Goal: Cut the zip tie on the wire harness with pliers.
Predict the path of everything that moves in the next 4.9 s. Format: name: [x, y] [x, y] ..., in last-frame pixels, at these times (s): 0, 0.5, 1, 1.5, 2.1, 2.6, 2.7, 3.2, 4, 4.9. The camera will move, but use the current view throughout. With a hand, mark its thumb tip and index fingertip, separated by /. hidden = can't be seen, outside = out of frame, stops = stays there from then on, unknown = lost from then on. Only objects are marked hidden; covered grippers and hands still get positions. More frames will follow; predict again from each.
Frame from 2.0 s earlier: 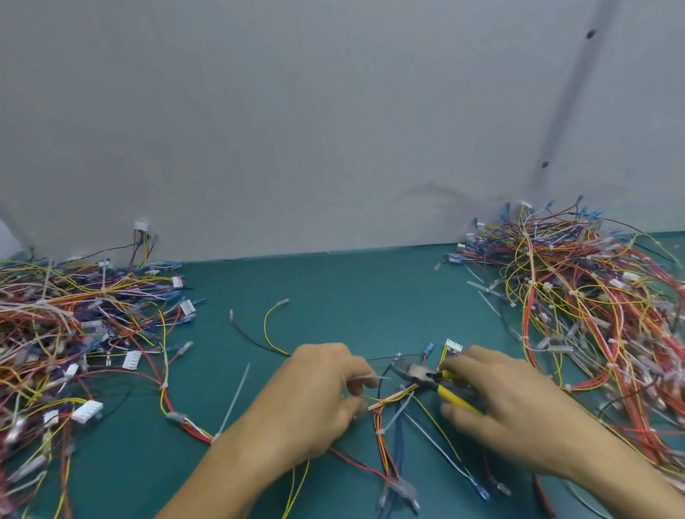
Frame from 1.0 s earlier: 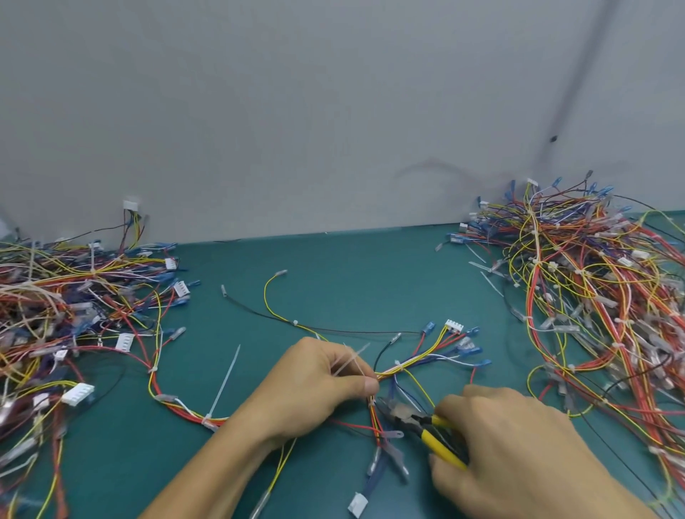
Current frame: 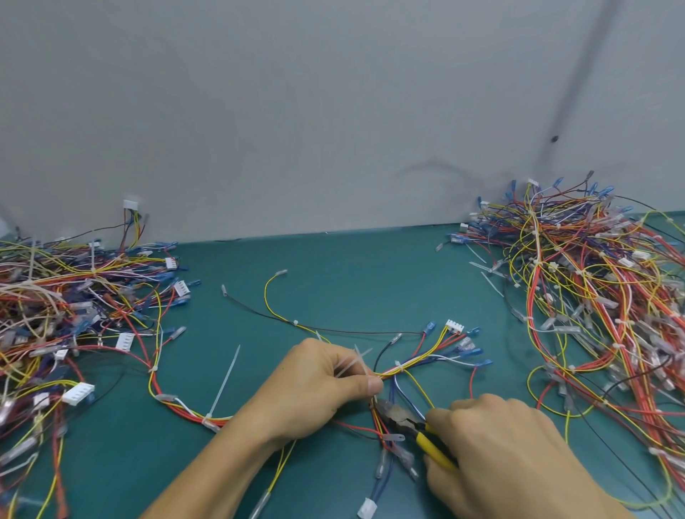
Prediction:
yellow-handled cutting pliers: [422, 433] [425, 405] [397, 378] [426, 380] [417, 385] [419, 383] [417, 383] [404, 378] [378, 400] [379, 402]
multicolored wire harness: [348, 399] [299, 411] [306, 413] [331, 414] [336, 415] [336, 419] [334, 420] [327, 418] [325, 418] [332, 425]
bunch of white zip tie tails: [354, 362] [280, 302] [326, 344] [350, 338] [353, 354] [355, 359] [352, 353] [290, 324] [310, 355] [288, 317]
left hand: [380, 380]/[367, 393] [297, 295]/[298, 310] [340, 360]/[315, 380] [351, 333]/[339, 350] [373, 364]/[367, 382] [374, 365]/[365, 387] [370, 362]/[360, 383] [298, 337]/[310, 334] [334, 392]/[327, 390] [316, 337]/[300, 343]
right hand: [414, 438]/[444, 429] [417, 423]/[436, 394] [403, 389]/[426, 370] [440, 395]/[459, 384] [434, 399]/[436, 384] [443, 387]/[434, 384] [439, 388]/[438, 389] [426, 389]/[418, 377] [399, 405]/[412, 393] [388, 403]/[395, 389]

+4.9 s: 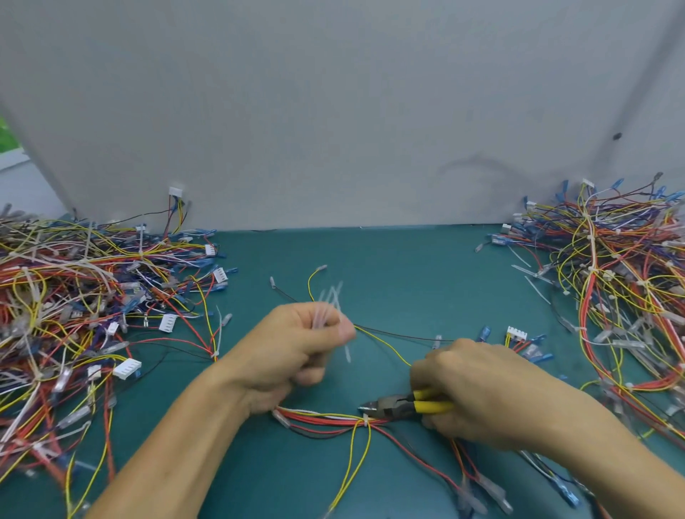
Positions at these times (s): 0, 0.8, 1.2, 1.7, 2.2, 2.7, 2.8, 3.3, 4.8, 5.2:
yellow-handled cutting pliers: [415, 403] [425, 366] [389, 397] [384, 399] [378, 400] [380, 400] [379, 401] [378, 403] [361, 396] [340, 384]
multicolored wire harness: [366, 422] [411, 415] [384, 421] [377, 416] [375, 416] [378, 414] [377, 414] [379, 416] [384, 473] [376, 469]
bunch of white zip tie tails: [329, 310] [312, 331] [305, 346] [307, 344] [307, 342] [308, 341] [308, 340] [306, 330] [280, 334] [278, 330]
left hand: [356, 332]/[339, 337] [338, 346]/[335, 348] [331, 357]/[320, 366] [335, 351]/[327, 362] [332, 353]/[326, 364] [333, 351]/[326, 360] [333, 351]/[325, 360] [326, 331]/[316, 352] [307, 345]/[300, 366] [304, 342]/[295, 360]
right hand: [425, 405]/[433, 392] [411, 392]/[457, 383] [372, 397]/[398, 396] [367, 401]/[397, 399] [367, 408]/[392, 392] [377, 409]/[396, 395] [384, 401]/[399, 394] [388, 401]/[399, 394] [355, 395]/[379, 400] [333, 382]/[361, 390]

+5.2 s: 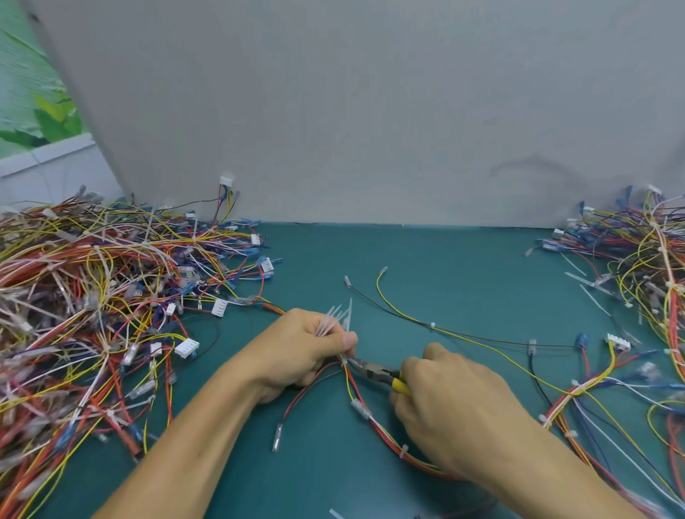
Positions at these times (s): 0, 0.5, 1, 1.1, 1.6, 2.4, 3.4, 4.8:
yellow-handled cutting pliers: [394, 381] [387, 380] [382, 376] [382, 376] [377, 375] [483, 385] [467, 402] [549, 307]
multicolored wire harness: [430, 469] [426, 466] [414, 459] [408, 454] [399, 447] [501, 454] [475, 438] [473, 383]
bunch of white zip tie tails: [331, 322] [330, 319] [329, 319] [329, 318] [329, 318] [370, 332] outside hidden
left hand: [355, 337]/[346, 353] [355, 334]/[348, 353] [355, 333]/[347, 353] [354, 333]/[346, 353] [354, 332]/[346, 353] [380, 339]/[386, 368] [442, 470]/[431, 443] [482, 395]/[488, 378]
right hand: [387, 378]/[415, 388] [388, 379]/[407, 389] [402, 377]/[394, 375] [411, 376]/[394, 369] [411, 383]/[393, 365] [472, 434]/[502, 400] [478, 432]/[486, 410] [492, 311]/[505, 321]

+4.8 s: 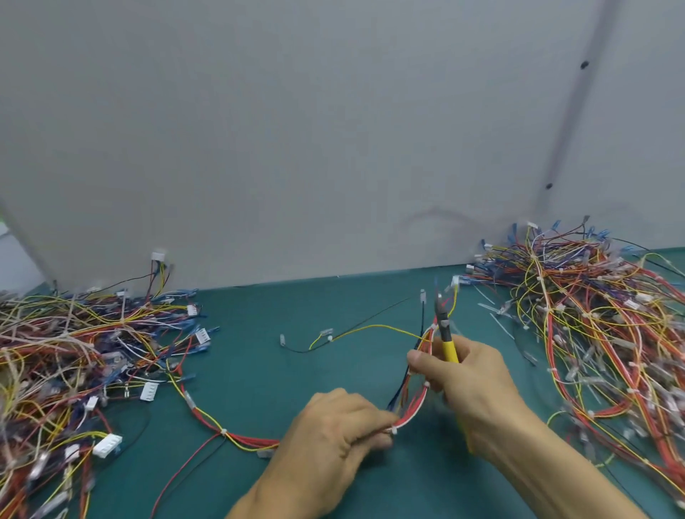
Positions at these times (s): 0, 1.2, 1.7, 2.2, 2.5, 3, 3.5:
yellow-handled cutting pliers: [448, 345] [422, 375] [504, 304] [557, 120] [580, 122] [487, 277] [395, 372]
multicolored wire harness: [394, 428] [393, 450] [421, 366] [418, 231] [425, 284] [436, 408] [352, 400]
left hand: [399, 440]/[405, 421] [270, 366]/[276, 363] [252, 350]/[256, 348] [306, 378]/[305, 328] [274, 326]/[279, 328] [283, 337]/[297, 327] [332, 342]/[326, 314]
right hand: [405, 355]/[416, 363] [402, 381]/[425, 384] [458, 304]/[462, 303] [494, 122]/[501, 132] [511, 121]/[517, 129] [440, 296]/[444, 298] [350, 378]/[362, 372]

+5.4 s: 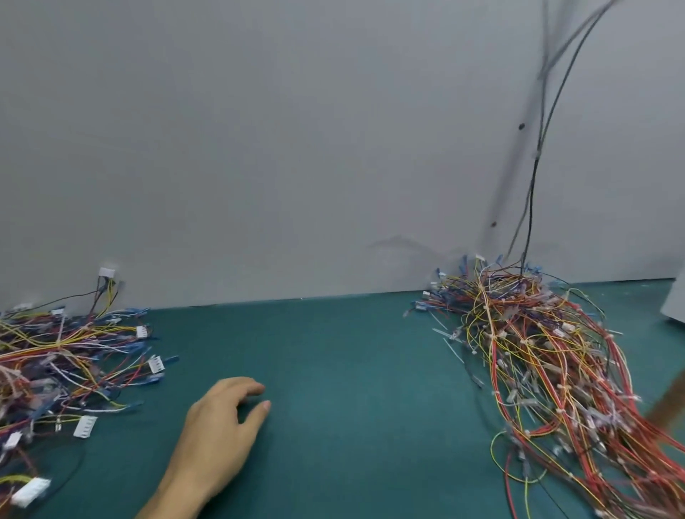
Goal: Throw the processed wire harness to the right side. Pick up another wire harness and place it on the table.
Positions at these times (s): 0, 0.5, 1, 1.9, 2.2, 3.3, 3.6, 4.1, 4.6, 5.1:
yellow-handled cutting pliers: hidden hidden [391, 350] [352, 433] [352, 433] [353, 432] [417, 361] [386, 360] [429, 340] [414, 404]
multicolored wire harness: hidden hidden hidden outside outside [125, 216] [255, 364] [265, 421] [307, 381] [300, 424]
left hand: [267, 404]/[268, 391] [275, 401]/[276, 388] [264, 397]/[261, 379] [1, 358]/outside [3, 252]/outside [191, 163]/[192, 171] [309, 299]/[306, 321] [372, 468]/[357, 446] [113, 392]/[171, 402] [130, 394]/[146, 398]

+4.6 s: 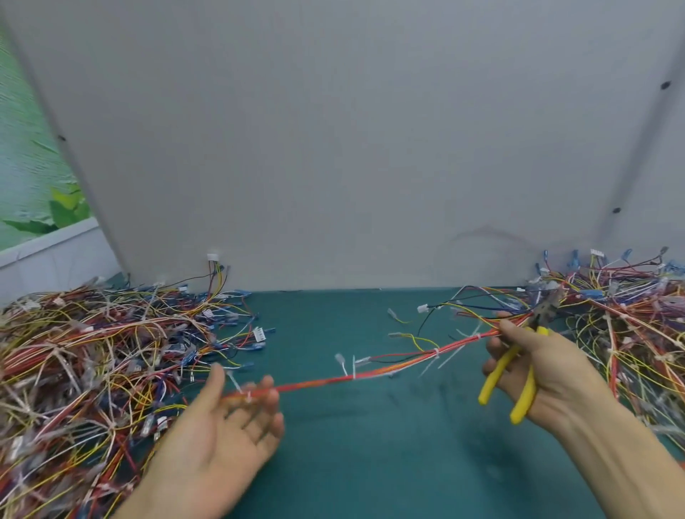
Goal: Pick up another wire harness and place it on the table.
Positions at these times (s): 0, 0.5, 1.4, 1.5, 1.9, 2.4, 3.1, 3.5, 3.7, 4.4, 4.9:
yellow-handled cutting pliers: [528, 340] [508, 408] [556, 465] [584, 482] [583, 405] [497, 390] [564, 364] [584, 388] [548, 335] [440, 464] [506, 394]
multicolored wire harness: [391, 368] [382, 410] [374, 447] [368, 450] [366, 448] [385, 449] [367, 381] [394, 358] [396, 357] [389, 433] [414, 469]
left hand: [226, 356]/[268, 372] [236, 361]/[248, 366] [461, 471]/[461, 415] [455, 483]/[446, 460] [432, 400]/[429, 430] [359, 507]/[380, 507] [338, 227]/[351, 226] [312, 311]/[310, 298] [282, 354]/[286, 367] [250, 333]/[256, 328] [310, 392]/[315, 376]
right hand: [491, 323]/[492, 317] [471, 395]/[467, 401] [556, 464]/[539, 455] [594, 477]/[575, 465] [539, 411]/[563, 424] [495, 394]/[498, 392] [519, 363]/[493, 375] [546, 337]/[546, 350] [524, 329]/[536, 324] [424, 459]/[406, 456] [479, 378]/[509, 395]

